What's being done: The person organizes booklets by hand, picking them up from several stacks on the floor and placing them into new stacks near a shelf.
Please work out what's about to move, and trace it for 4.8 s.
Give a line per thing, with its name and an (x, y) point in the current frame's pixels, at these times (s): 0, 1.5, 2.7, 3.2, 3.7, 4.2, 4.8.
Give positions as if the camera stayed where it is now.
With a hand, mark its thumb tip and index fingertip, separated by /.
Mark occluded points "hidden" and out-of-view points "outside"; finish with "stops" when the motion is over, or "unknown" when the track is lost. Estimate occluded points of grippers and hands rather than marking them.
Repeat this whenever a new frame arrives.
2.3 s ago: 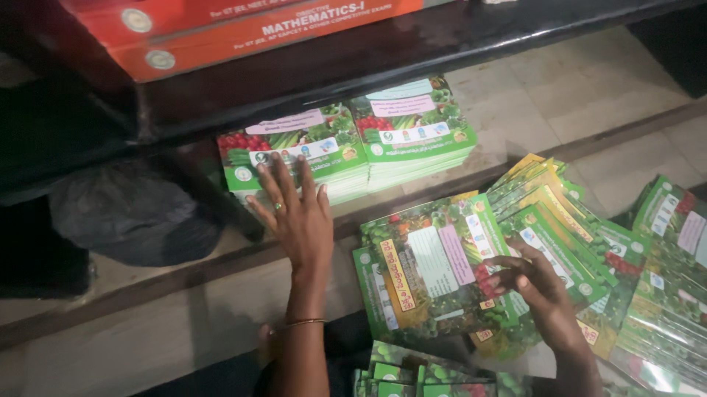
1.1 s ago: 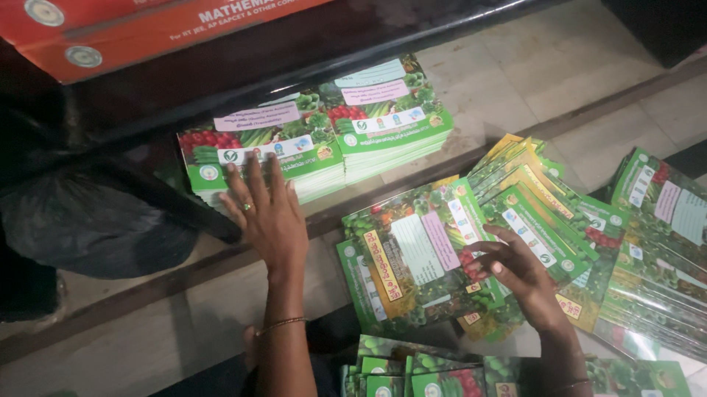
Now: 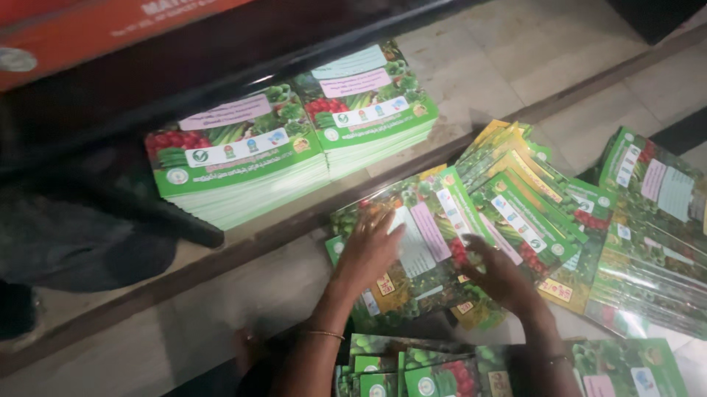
green vegetable-cover booklet: (411, 245) (423, 244) (450, 221) (487, 166) (408, 121) (351, 99) (359, 78)
left hand: (397, 241)/(402, 225) (384, 282)/(400, 243) (376, 219)/(367, 190) (415, 237)/(369, 193) (401, 218)/(378, 178) (358, 173)/(327, 124) (355, 125)/(346, 105)
right hand: (459, 267)/(465, 238) (498, 245)/(499, 237) (526, 238)/(521, 221) (522, 239)/(534, 205) (488, 246)/(499, 209) (498, 240)/(504, 210) (499, 242)/(502, 212)

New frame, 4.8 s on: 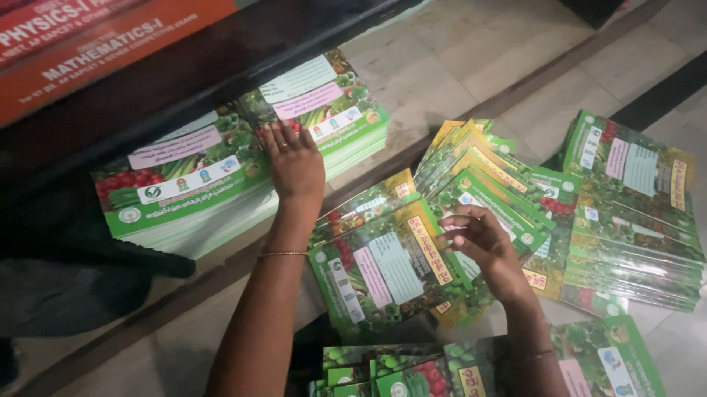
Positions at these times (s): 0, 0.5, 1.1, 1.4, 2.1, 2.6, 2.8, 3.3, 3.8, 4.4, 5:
green vegetable-cover booklet: (387, 270) (387, 270) (387, 270) (387, 270) (417, 276) (417, 276) (419, 275) (416, 259) (427, 203) (447, 198) (403, 194)
left hand: (309, 143)/(298, 126) (301, 153)/(292, 130) (316, 197)/(324, 161) (351, 277)/(350, 236) (384, 298)/(382, 255) (384, 295)/(382, 255) (383, 295)/(383, 255) (368, 248)/(357, 213) (358, 236)/(359, 240) (359, 233)/(362, 235) (401, 258)/(410, 230)
right hand: (456, 240)/(456, 211) (454, 240)/(453, 215) (452, 239)/(452, 214) (461, 232)/(460, 220) (451, 275)/(467, 241) (454, 263)/(474, 237) (458, 259)/(469, 235) (471, 236)/(471, 221) (491, 218)/(533, 200) (452, 242)/(453, 227) (454, 230)/(446, 215)

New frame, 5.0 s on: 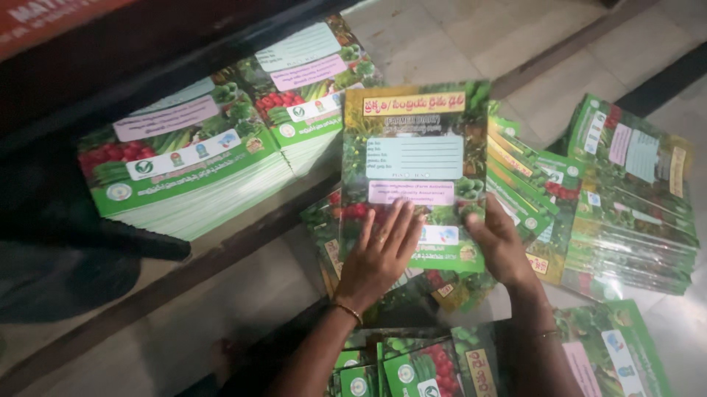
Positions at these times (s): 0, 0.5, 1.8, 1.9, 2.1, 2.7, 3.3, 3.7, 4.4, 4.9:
green vegetable-cover booklet: (415, 176) (336, 94) (316, 74) (315, 73) (313, 73) stops
green vegetable-cover booklet: (407, 281) (407, 281) (407, 281) (407, 281) (407, 281) (407, 281) (407, 281) (396, 257) (401, 246) (406, 237)
left hand: (410, 242)/(422, 214) (355, 141)/(357, 99) (317, 133)/(316, 123) (316, 133)/(315, 122) (314, 134)/(314, 121) (312, 199)/(334, 154) (363, 261)/(357, 229) (341, 253)/(350, 219) (342, 227)/(342, 220) (343, 222)/(345, 218)
right hand: (468, 215)/(458, 200) (503, 208)/(472, 194) (469, 221)/(456, 201) (467, 222)/(455, 202) (467, 223)/(455, 202) (464, 220)/(453, 203) (456, 238)/(470, 216) (449, 248)/(461, 222) (463, 229)/(474, 206) (473, 218)/(494, 200)

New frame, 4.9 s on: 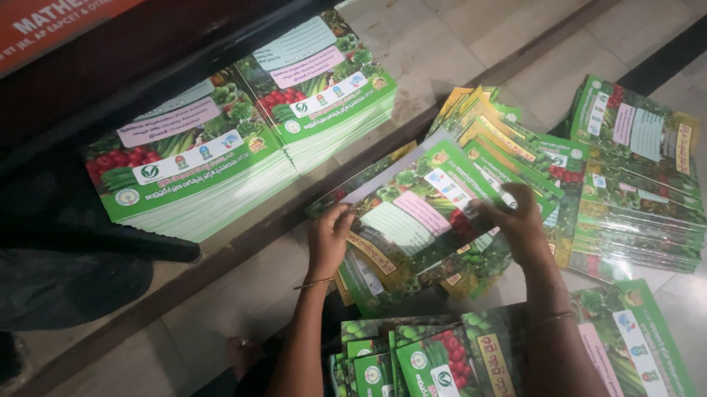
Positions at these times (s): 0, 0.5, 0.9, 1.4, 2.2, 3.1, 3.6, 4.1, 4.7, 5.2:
green vegetable-cover booklet: (418, 221) (421, 206) (429, 195) (428, 215) (430, 153) (347, 91) (345, 88) (518, 4) (383, 65) (338, 83)
left hand: (352, 214)/(354, 210) (339, 204)/(323, 190) (379, 247)/(374, 209) (355, 224)/(355, 212) (402, 252)/(378, 209) (319, 146)/(318, 97) (346, 126)/(335, 109) (496, 84)/(506, 69) (381, 106)/(387, 78) (336, 128)/(315, 104)
right hand: (481, 203)/(501, 184) (489, 205)/(490, 200) (510, 208)/(519, 195) (483, 216)/(484, 208) (476, 203)/(480, 194) (481, 209)/(479, 178) (485, 212)/(480, 183) (486, 210)/(483, 182) (489, 210)/(487, 182) (484, 214)/(481, 187)

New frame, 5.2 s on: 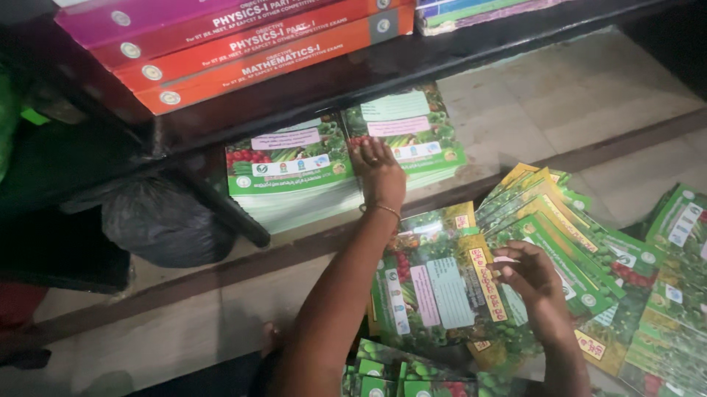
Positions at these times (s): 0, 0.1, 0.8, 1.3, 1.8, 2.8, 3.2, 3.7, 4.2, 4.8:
left hand: (393, 163)/(381, 139) (392, 158)/(376, 137) (388, 157)/(381, 136) (393, 154)/(377, 131) (425, 249)/(417, 206) (428, 190)/(442, 150) (428, 187)/(442, 150) (428, 183)/(441, 150) (454, 151)/(461, 139) (442, 253)/(443, 208)
right hand: (505, 273)/(508, 246) (504, 272)/(508, 245) (501, 272)/(504, 246) (501, 273)/(504, 247) (472, 292)/(481, 268) (468, 300)/(480, 273) (469, 299)/(478, 273) (467, 299)/(477, 273) (466, 301)/(477, 274) (473, 304)/(484, 275)

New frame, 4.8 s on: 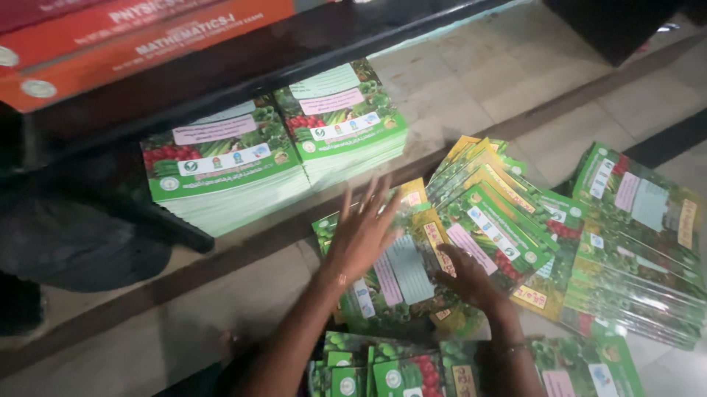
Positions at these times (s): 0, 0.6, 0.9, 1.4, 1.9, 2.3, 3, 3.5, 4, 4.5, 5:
small bunch of green booklets: (486, 240) (486, 240) (486, 240) (477, 246) (477, 252) (529, 192) (412, 270) (431, 273) (426, 202) (355, 226) (376, 235)
left hand: (403, 232)/(399, 188) (386, 338)/(385, 335) outside/(442, 396) outside/(392, 389) outside/(392, 392) outside/(383, 365) (355, 295)/(346, 270) (339, 285)/(331, 260) (338, 292)/(332, 265) (339, 295)/(309, 269) (403, 353)/(389, 307)
right hand: (436, 275)/(442, 247) (433, 279)/(448, 251) (458, 264)/(474, 248) (515, 264)/(507, 252) (507, 250)/(508, 253) (552, 249)/(567, 234) (495, 284)/(513, 265) (506, 274)/(515, 278) (468, 276)/(482, 248) (432, 290)/(434, 272) (439, 288)/(438, 271)

